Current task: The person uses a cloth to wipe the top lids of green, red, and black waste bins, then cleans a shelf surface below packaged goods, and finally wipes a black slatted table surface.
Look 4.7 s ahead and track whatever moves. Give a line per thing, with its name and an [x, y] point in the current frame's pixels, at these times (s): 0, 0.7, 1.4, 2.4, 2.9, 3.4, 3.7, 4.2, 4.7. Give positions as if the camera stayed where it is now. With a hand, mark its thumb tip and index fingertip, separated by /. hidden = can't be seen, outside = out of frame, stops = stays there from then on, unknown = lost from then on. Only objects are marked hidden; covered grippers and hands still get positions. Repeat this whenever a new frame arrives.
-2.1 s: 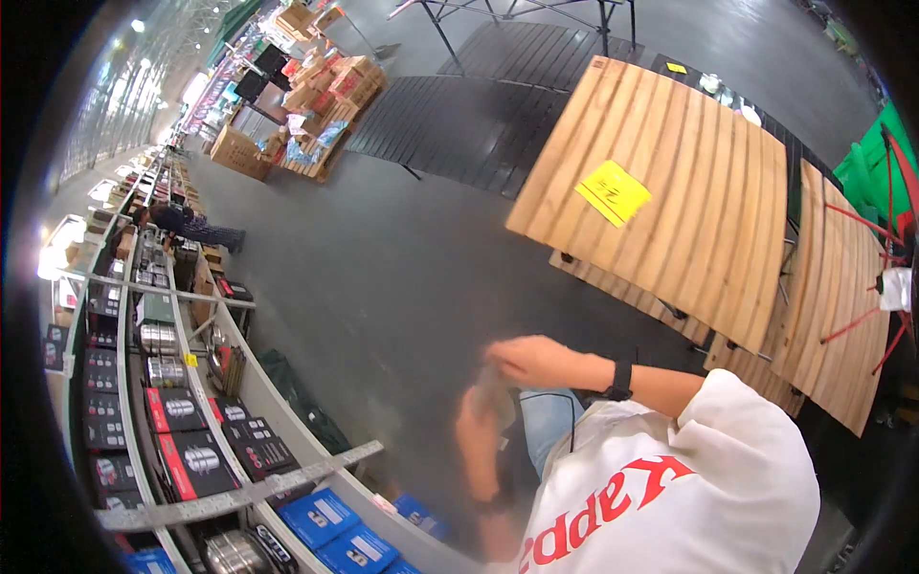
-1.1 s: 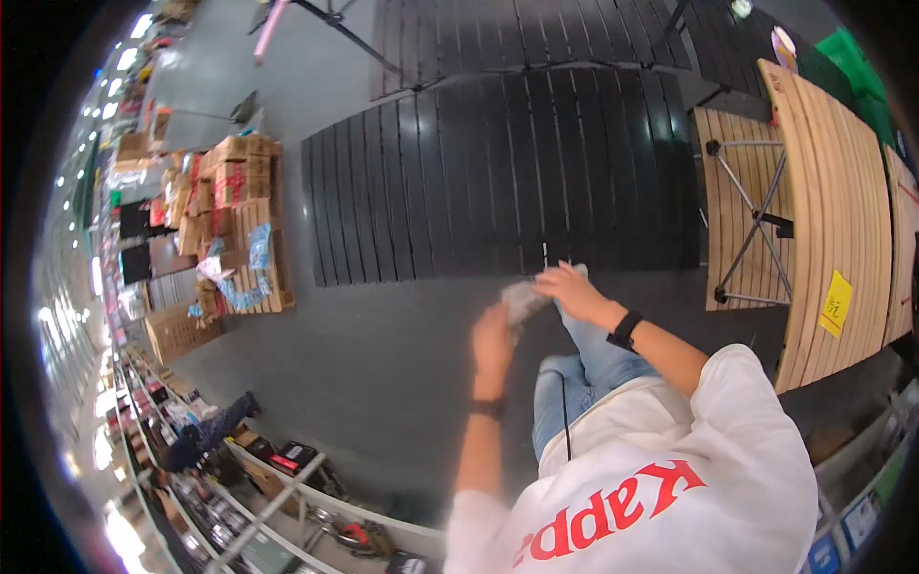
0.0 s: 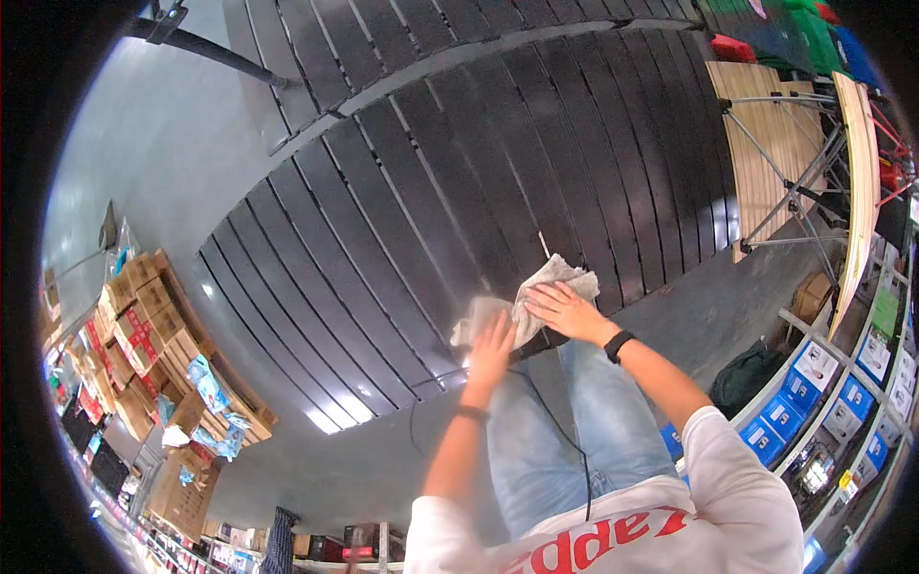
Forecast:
gray cleaning cloth: [526, 304] [448, 192] [503, 88] [518, 161] [370, 240] [467, 341] [411, 300] [443, 109] [608, 58]
left hand: [508, 353]/[512, 327] [426, 249]/[427, 211] [511, 119]/[493, 83] [487, 200]/[501, 167] [372, 312]/[363, 285] [487, 393]/[475, 377] [444, 354]/[426, 335] [441, 159]/[427, 127] [610, 87]/[615, 62]
right hand: [548, 327]/[529, 307] [466, 194]/[439, 181] [545, 83]/[526, 65] [535, 179]/[530, 146] [391, 266]/[366, 245] [487, 359]/[463, 353] [438, 308]/[414, 306] [474, 114]/[449, 103] [646, 80]/[634, 57]

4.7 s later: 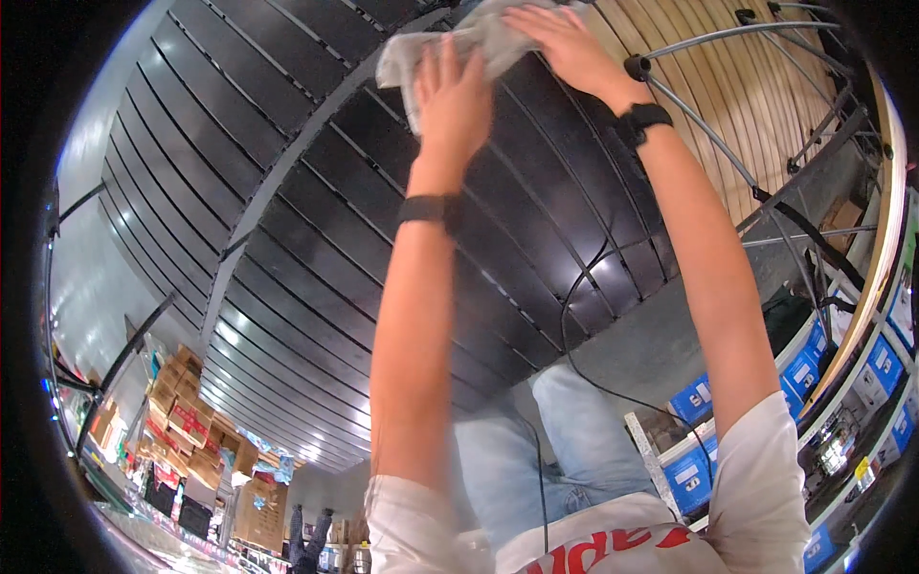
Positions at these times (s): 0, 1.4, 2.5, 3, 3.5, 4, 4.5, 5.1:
gray cleaning cloth: [477, 46] [381, 273] [411, 262] [591, 201] [551, 257] [421, 319] [420, 368] [464, 314]
left hand: [489, 87]/[485, 50] [390, 338]/[382, 321] [471, 290]/[457, 282] [583, 259]/[584, 244] [524, 305]/[525, 291] [420, 376]/[416, 366] [471, 407]/[461, 399] [524, 350]/[515, 341]
right hand: [546, 49]/[514, 27] [406, 308]/[379, 280] [449, 270]/[431, 268] [617, 238]/[603, 216] [552, 295]/[553, 261] [440, 358]/[416, 334] [452, 389]/[436, 386] [512, 329]/[487, 327]

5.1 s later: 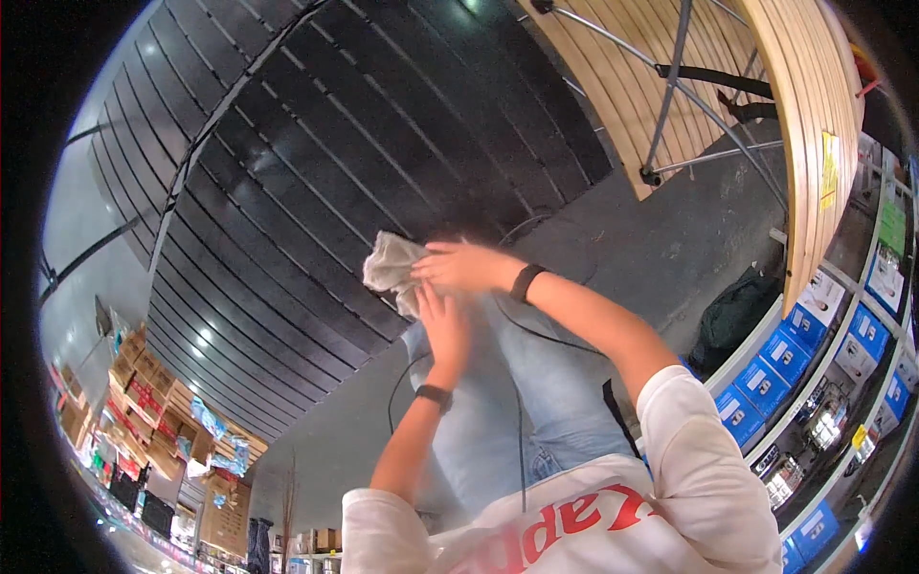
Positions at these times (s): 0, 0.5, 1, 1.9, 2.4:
gray cleaning cloth: [399, 271] [552, 185] [492, 222] [345, 336] [332, 351]
left hand: [462, 311]/[452, 301] [549, 234]/[551, 218] [470, 268]/[471, 251] [369, 376]/[361, 370] [353, 391]/[343, 386]
right hand: [447, 286]/[421, 283] [579, 219]/[565, 194] [501, 260]/[497, 224] [374, 352]/[341, 351] [349, 365]/[328, 367]

